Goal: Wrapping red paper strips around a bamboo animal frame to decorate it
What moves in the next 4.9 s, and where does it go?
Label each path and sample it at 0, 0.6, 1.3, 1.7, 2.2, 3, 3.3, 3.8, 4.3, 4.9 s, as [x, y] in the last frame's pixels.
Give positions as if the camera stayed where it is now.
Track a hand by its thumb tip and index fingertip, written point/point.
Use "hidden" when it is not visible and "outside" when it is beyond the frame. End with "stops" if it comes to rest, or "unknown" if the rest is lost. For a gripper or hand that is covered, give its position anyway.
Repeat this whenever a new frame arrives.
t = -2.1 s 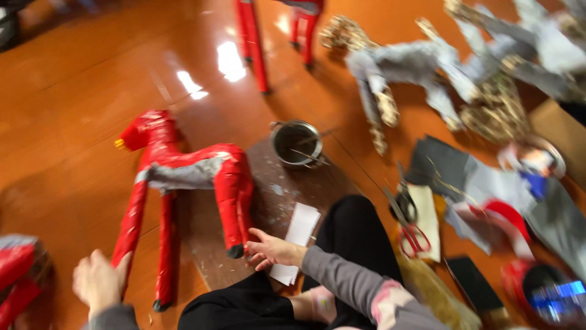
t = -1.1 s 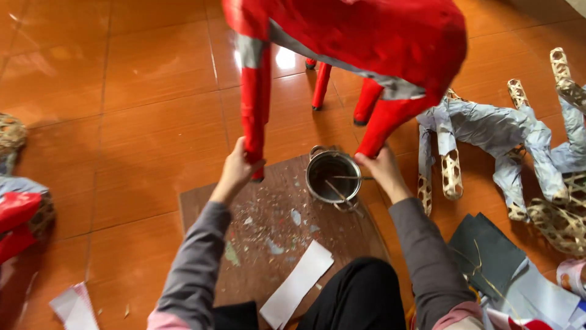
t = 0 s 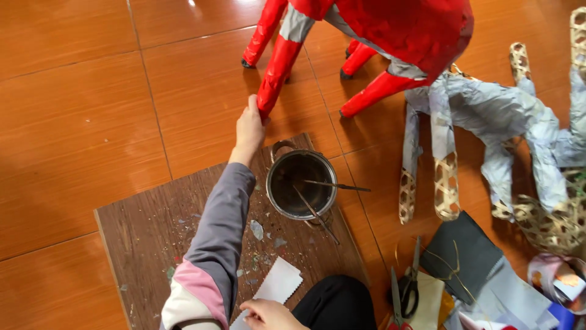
red paper-covered horse with grey belly: [394, 32] [353, 29] stops
woven bamboo horse frame with red legs: [0, 206] [0, 206] [0, 206] [0, 206] [0, 206] outside outside outside outside outside
left hand: [268, 120]/[257, 101] [156, 293]/[154, 282] outside outside outside outside outside outside outside [251, 326]/[244, 325]
right hand: [247, 320]/[241, 308] [247, 302]/[245, 292] outside outside outside outside outside outside [311, 301]/[301, 318] [318, 233]/[319, 221]

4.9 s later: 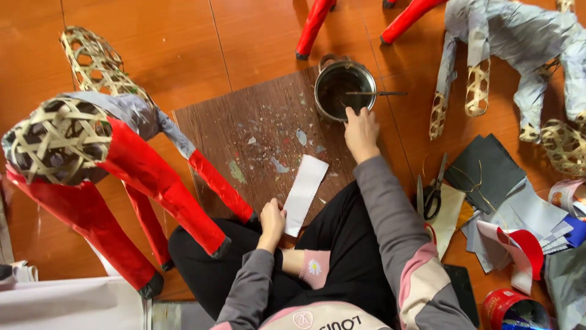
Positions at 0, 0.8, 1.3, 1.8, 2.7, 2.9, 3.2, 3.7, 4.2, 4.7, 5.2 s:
thin glue stick applicator: [348, 108] [325, 123] [273, 168] [280, 198] [267, 156] [277, 150] [267, 150] [363, 116] stops
red paper strip with white back: hidden [284, 171] [271, 173] [274, 167] [274, 173] [270, 171] [270, 168] [261, 164] [176, 224] [104, 183] [111, 180]
left hand: [285, 211]/[280, 209] [273, 201]/[274, 200] [266, 195]/[269, 195] [276, 194]/[279, 195] [280, 196]/[281, 198] [270, 202]/[261, 193] [270, 208]/[277, 198] [267, 197]/[266, 195] [81, 302]/[81, 305] [10, 233]/[24, 230] outside/[49, 197]
right hand: [346, 124]/[348, 113] [332, 146]/[324, 144] [290, 189]/[281, 178] [296, 216]/[288, 206] [285, 179]/[278, 163] [295, 178]/[289, 161] [287, 178]/[279, 162] [329, 140]/[313, 131] [221, 205]/[223, 197] [135, 149]/[137, 154] [129, 154]/[134, 151]

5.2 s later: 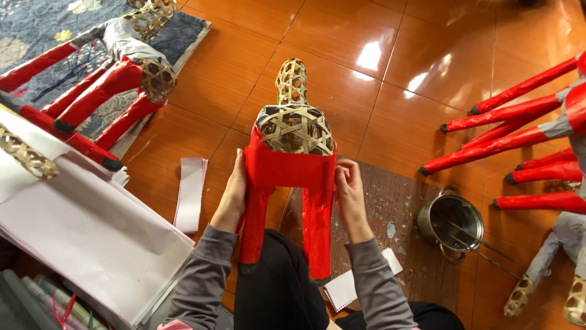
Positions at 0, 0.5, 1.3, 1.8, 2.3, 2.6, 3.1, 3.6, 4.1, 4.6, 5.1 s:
thin glue stick applicator: [485, 257] [485, 257] [485, 257] [477, 236] [457, 238] [432, 234] [371, 227] [363, 297] [377, 239] [387, 228] [447, 245]
red paper strip with white back: hidden hidden hidden hidden [370, 248] [362, 243] [351, 244] [353, 239] [353, 241] [359, 240] [357, 238]
left hand: [246, 149]/[258, 154] [253, 149]/[268, 159] [298, 240]/[300, 235] [355, 287]/[350, 269] [362, 269]/[357, 259] [359, 263]/[350, 252] [344, 265]/[341, 264] [346, 260]/[341, 263] [350, 261]/[347, 263] [345, 269]/[346, 255] [352, 270]/[353, 267]
right hand: [340, 168]/[336, 166] [342, 170]/[338, 147] [348, 228]/[343, 217] [485, 251]/[484, 243] [441, 259]/[443, 254] [428, 264]/[425, 259] [377, 258]/[375, 241] outside/[368, 316] [381, 276]/[380, 254] [385, 261]/[382, 243] [444, 255]/[441, 251]

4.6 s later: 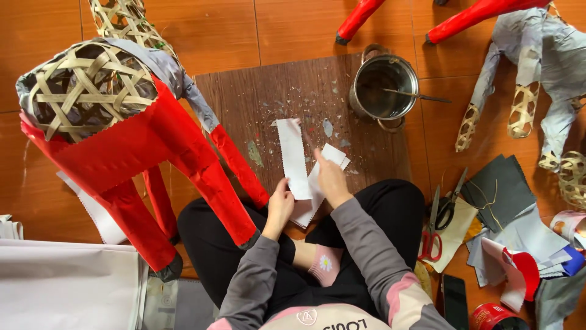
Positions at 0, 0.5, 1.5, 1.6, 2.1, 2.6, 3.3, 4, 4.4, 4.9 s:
woven bamboo horse frame with red legs: [101, 110] [101, 110] [101, 110] [101, 110] [101, 110] [101, 110] [115, 106] [94, 107] [88, 111] [103, 109]
thin glue stick applicator: [308, 137] [374, 123] [412, 117] stops
red paper strip with white back: [293, 158] [286, 160] [77, 175] [39, 144] [76, 131] [94, 128] [114, 121] [88, 124] [82, 128] [98, 127]
left hand: [290, 194]/[288, 179] [295, 193]/[293, 191] outside outside [2, 177]/outside [28, 172]/outside [37, 163]/[32, 125] [13, 165]/[17, 125] [17, 165]/[18, 128] [17, 170]/[18, 132]
right hand: [322, 169]/[314, 151] [376, 133]/[374, 129] [173, 121]/[151, 96] [149, 95]/[130, 59] [152, 103]/[138, 77] [167, 104]/[156, 84] [190, 103]/[185, 81] [133, 98]/[142, 49] [101, 118]/[115, 53] [157, 87]/[143, 64]

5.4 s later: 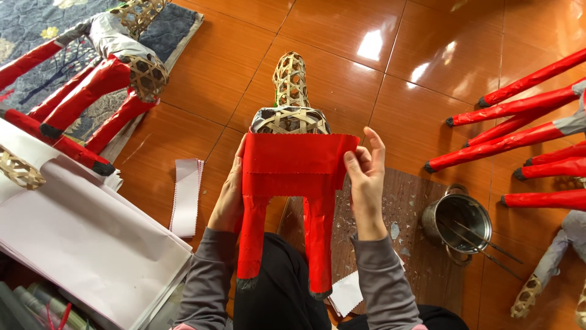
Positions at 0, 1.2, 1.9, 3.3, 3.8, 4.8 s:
red paper strip with white back: [298, 154] [294, 150] [298, 150] [303, 158] [302, 160] [286, 160]
left hand: [239, 156]/[247, 134] [232, 176]/[239, 158] [248, 150]/[256, 128] [238, 158]/[244, 138] [244, 160]/[249, 138] [274, 183]/[282, 176]
right hand: [350, 153]/[365, 132] [361, 159]/[356, 147] [351, 146]/[359, 128] [356, 178]/[362, 153] [351, 173]/[367, 147] [348, 165]/[339, 140]

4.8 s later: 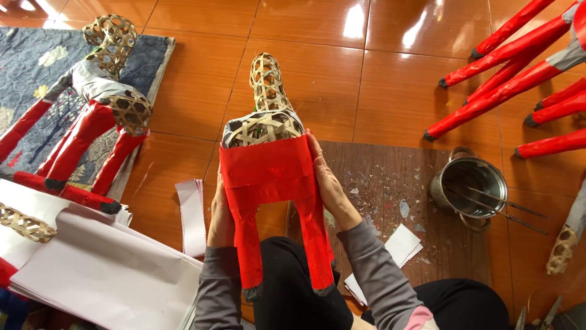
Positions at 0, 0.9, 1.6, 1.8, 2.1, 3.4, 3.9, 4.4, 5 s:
woven bamboo horse frame with red legs: [266, 149] [251, 149] stops
thin glue stick applicator: [505, 215] [505, 215] [476, 208] [454, 209] [443, 208] [384, 306] [368, 222] [373, 232] [434, 223]
red paper strip with white back: [266, 162] [247, 158] stops
red paper strip with white back: hidden hidden [374, 236] [368, 239] [363, 237] [361, 232] [359, 237] stops
left hand: [255, 189]/[263, 179] [365, 322]/[369, 321] [368, 268]/[359, 256] [366, 258]/[361, 253] [363, 251]/[362, 251] [358, 255]/[357, 256] [359, 257]/[356, 257] [354, 264]/[348, 255] [352, 273]/[356, 268]
right hand: [318, 157]/[308, 133] [368, 278]/[364, 267] [498, 238]/[490, 221] [461, 243]/[462, 229] [446, 236]/[438, 227] outside/[390, 320] [381, 253]/[377, 235] [391, 262]/[379, 243] [430, 230]/[430, 220]

